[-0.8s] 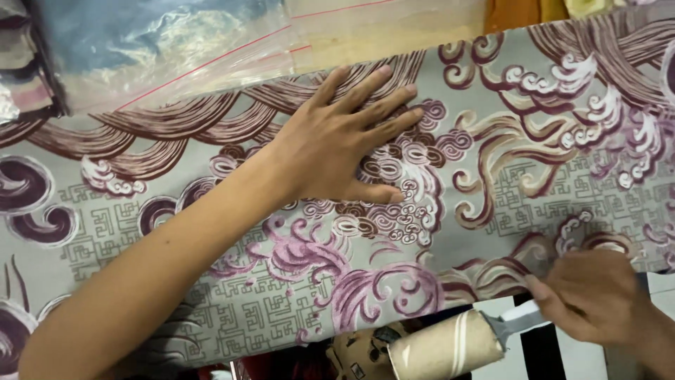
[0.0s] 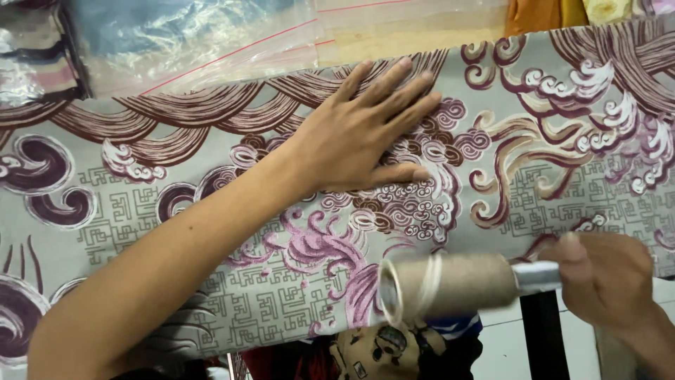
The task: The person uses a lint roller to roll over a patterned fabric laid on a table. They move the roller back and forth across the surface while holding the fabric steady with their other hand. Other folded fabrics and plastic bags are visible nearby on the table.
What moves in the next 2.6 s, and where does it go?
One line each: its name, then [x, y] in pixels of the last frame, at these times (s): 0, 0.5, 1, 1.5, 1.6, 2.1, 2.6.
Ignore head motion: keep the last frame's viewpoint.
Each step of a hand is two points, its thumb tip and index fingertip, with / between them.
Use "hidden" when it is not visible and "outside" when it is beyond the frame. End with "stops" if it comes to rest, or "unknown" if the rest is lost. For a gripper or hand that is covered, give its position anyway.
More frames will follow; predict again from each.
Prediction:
lint roller: [469, 283] [435, 330] [455, 254] [416, 133] [412, 101] [417, 181] [417, 109]
left hand: [423, 180]/[442, 97] [343, 185]/[340, 119] [325, 198]/[303, 123] [316, 218]/[288, 139] [316, 222]/[290, 139] [289, 198]/[242, 101] [284, 187]/[242, 102]
right hand: [569, 247]/[544, 263] [522, 273]/[538, 292] [540, 200]/[538, 234] [497, 85]/[500, 120] [499, 58]/[516, 108] [488, 102]/[491, 132] [500, 73]/[506, 114]

